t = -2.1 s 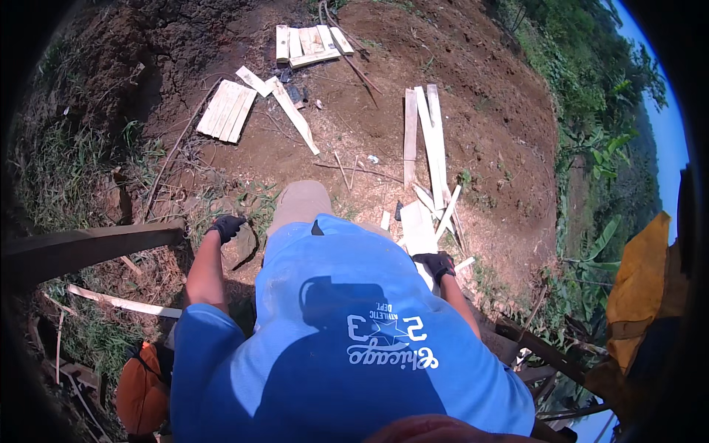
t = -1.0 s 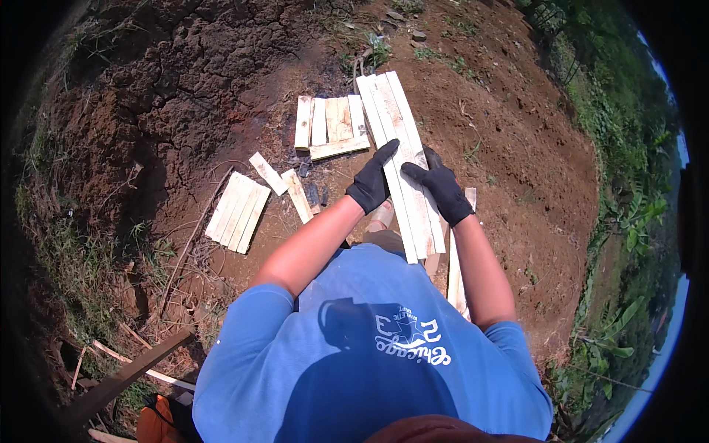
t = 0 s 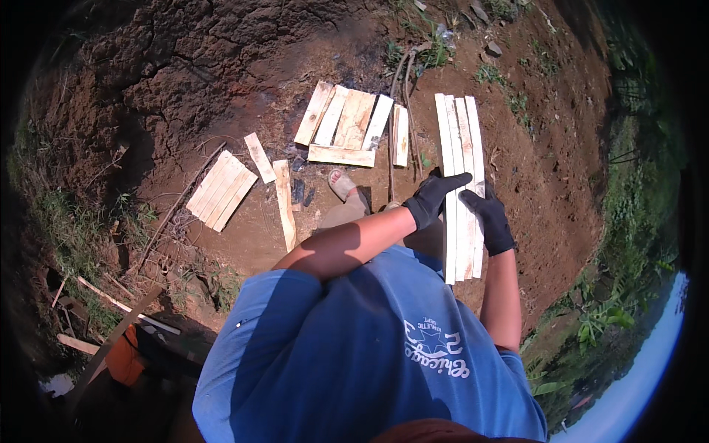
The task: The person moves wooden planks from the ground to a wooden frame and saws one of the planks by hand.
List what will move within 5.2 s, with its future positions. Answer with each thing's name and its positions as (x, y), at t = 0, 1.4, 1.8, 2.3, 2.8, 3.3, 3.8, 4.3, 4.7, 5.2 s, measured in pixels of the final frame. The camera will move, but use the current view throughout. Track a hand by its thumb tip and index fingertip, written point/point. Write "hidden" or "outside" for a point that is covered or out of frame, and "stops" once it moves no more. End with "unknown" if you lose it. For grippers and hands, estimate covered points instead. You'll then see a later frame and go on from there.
bundle of pale wooden planks: (462, 186) (278, 225) (235, 290) (259, 357) (328, 319) (296, 299) (271, 325) (239, 361) (227, 372) (228, 359)
left hand: (467, 178)/(472, 171) (268, 225)/(267, 208) (222, 293)/(224, 274) (247, 357)/(252, 351) (321, 317)/(345, 319) (283, 303)/(300, 288) (267, 331)/(271, 321) (239, 362)/(240, 358) (225, 375)/(226, 369) (223, 363)/(224, 356)
right hand: (466, 194)/(466, 179) (294, 216)/(262, 188) (250, 289)/(208, 273) (194, 222)/(181, 202) (197, 269)/(192, 257) (212, 360)/(208, 358) (219, 420)/(217, 425) outside (297, 431)/(298, 434) (289, 427)/(288, 430)

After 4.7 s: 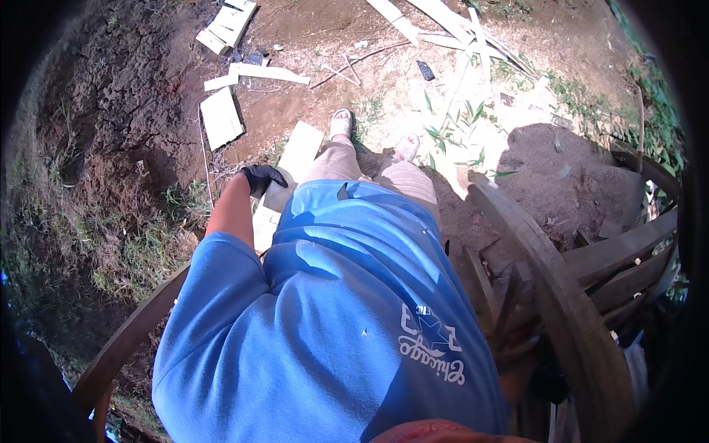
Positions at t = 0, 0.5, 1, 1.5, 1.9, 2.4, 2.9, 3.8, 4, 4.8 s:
bundle of pale wooden planks: (288, 179) (280, 164) (263, 152) (246, 131) (234, 90) (208, 47) (217, 29) (217, 23) (218, 25) (149, 19)
pale sawn wooden plank: hidden hidden hidden hidden (493, 80) outside outside outside (203, 6) (203, 6)
left hand: (284, 182)/(290, 182) (273, 172)/(278, 171) (262, 151)/(272, 156) (240, 134)/(250, 138) (232, 100)/(241, 103) (208, 43)/(219, 48) (213, 24)/(223, 37) (219, 6)/(220, 33) (220, 7)/(223, 32) (144, 26)/(151, 27)
right hand: (550, 233)/(558, 243) (532, 239)/(539, 250) (497, 230)/(505, 243) (438, 131)/(452, 145) (450, 77)/(460, 91) outside outside outside (197, 3)/(205, 2) (144, 11)/(156, 14)

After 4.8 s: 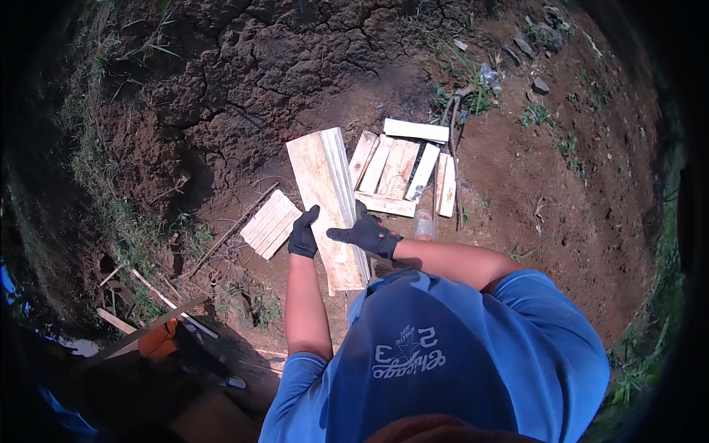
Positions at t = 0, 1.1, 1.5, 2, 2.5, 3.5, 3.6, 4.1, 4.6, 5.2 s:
bundle of pale wooden planks: (329, 208) (348, 219) (306, 258) (312, 265) (344, 234) (335, 241) hidden hidden hidden hidden
pale wooden plank: hidden (373, 205) (444, 234) (439, 177) stops
pale wooden plank: hidden hidden hidden hidden hidden hidden (359, 228) (412, 110) stops
pale plank with brown marks: hidden hidden hidden hidden hidden hidden (345, 238) (326, 260) (357, 269) (352, 160)
left hand: (314, 209)/(322, 198) (333, 216)/(348, 204) (294, 249)/(307, 246) (300, 259)/(312, 256) (340, 234)/(346, 227) (333, 236)/(340, 231) (337, 231)/(342, 228) (327, 253)/(320, 245) (369, 266)/(362, 237) (343, 316)/(327, 307)
right hand: (333, 231)/(345, 203) (357, 218)/(374, 198) (431, 210)/(430, 217) (432, 226)/(444, 224) (342, 251)/(350, 232) (334, 259)/(343, 239) (340, 244)/(348, 230) (417, 163)/(425, 132) (387, 262)/(370, 233) (328, 201)/(351, 186)

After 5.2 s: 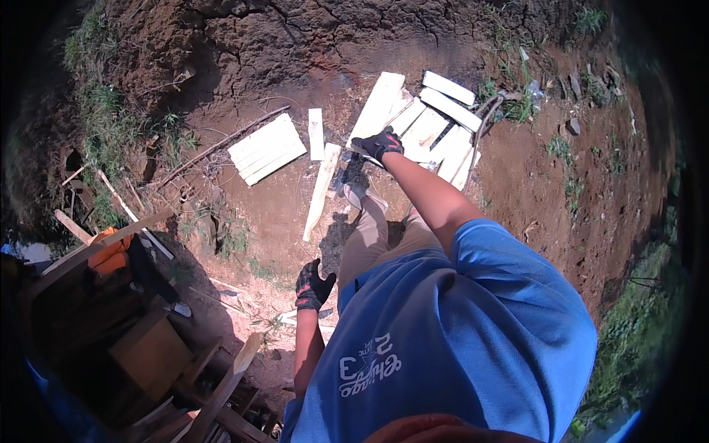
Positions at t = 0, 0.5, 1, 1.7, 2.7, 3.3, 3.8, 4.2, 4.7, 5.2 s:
pale wooden plank: (412, 156) (412, 156) (412, 156) (412, 156) (393, 149) (394, 165) (396, 168) stops
pale plank with brown marks: (376, 111) (359, 89) stops
tan knotty wooden plank: (400, 104) (400, 104) (400, 104) (400, 104) (400, 104) (392, 114) (390, 118) (387, 118) (399, 118) (400, 120)
left hand: (335, 277)/(317, 261) (331, 294)/(326, 292) (333, 225)/(326, 219) (335, 248)/(332, 245) (379, 140)/(367, 124) (379, 135)/(368, 111) (377, 134)/(371, 112) (371, 129)/(371, 129) (368, 131)/(366, 121) (372, 135)/(370, 121)
right hand: (357, 147)/(384, 139) (458, 218)/(463, 214) (490, 224)/(490, 227) (424, 269)/(420, 271) (416, 163)/(421, 151) (407, 176)/(412, 169) (408, 177)/(412, 169) (374, 146)/(390, 136) (370, 138)/(379, 130) (372, 133)/(379, 130)

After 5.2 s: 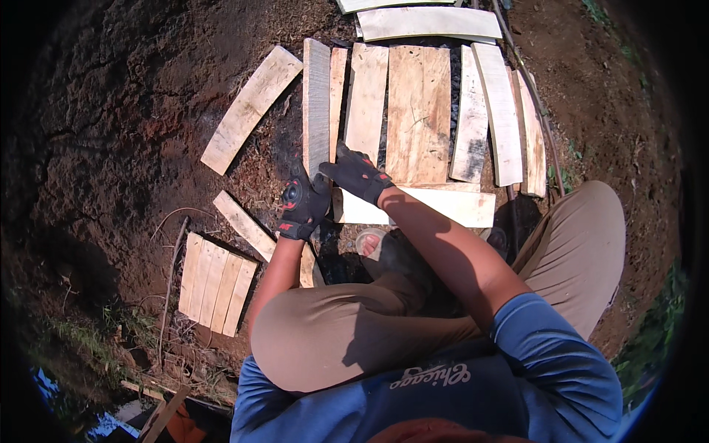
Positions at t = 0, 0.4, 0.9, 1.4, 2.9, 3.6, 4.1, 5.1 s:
pale plank with brown marks: (250, 109) (250, 109) (250, 109) (242, 122) (291, 153) (293, 163) (311, 171) (295, 144)
tan knotty wooden plank: (317, 114) (321, 110) (310, 113) (293, 135) (325, 133) (322, 148) (299, 179) (316, 145)
left hand: (323, 175)/(303, 151) (324, 178)/(301, 153) (324, 182)/(304, 152) (328, 179)/(310, 149) (342, 165)/(325, 138) (342, 176)/(327, 156) (327, 196)/(316, 181) (321, 190)/(337, 188)
right hand: (324, 169)/(338, 149) (325, 168)/(330, 164) (334, 159)/(350, 146) (293, 88)/(259, 74) (332, 90)/(306, 82) (317, 88)/(296, 90) (325, 89)/(308, 95) (299, 96)/(291, 95)

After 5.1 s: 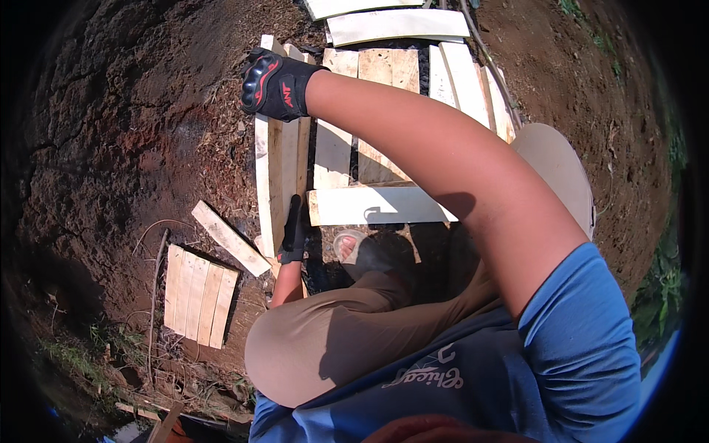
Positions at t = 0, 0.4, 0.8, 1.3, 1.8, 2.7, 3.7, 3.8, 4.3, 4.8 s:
pale plank with brown marks: (269, 150) (274, 149) (270, 152) (275, 151) (279, 150) (277, 149) (277, 149) (277, 150) (277, 148) (281, 137)
tan knotty wooden plank: (289, 150) (292, 149) (290, 148) (293, 146) (297, 145) (296, 146) (295, 145) (295, 146) (297, 145) (303, 137)
right hand: (272, 103)/(264, 102) (270, 97)/(268, 98) (268, 100)/(265, 100) (270, 101)/(267, 101) (274, 99)/(271, 97) (273, 99)/(270, 98) (268, 99)/(266, 99) (267, 100)/(265, 100) (270, 99)/(268, 98) (285, 79)/(272, 79)

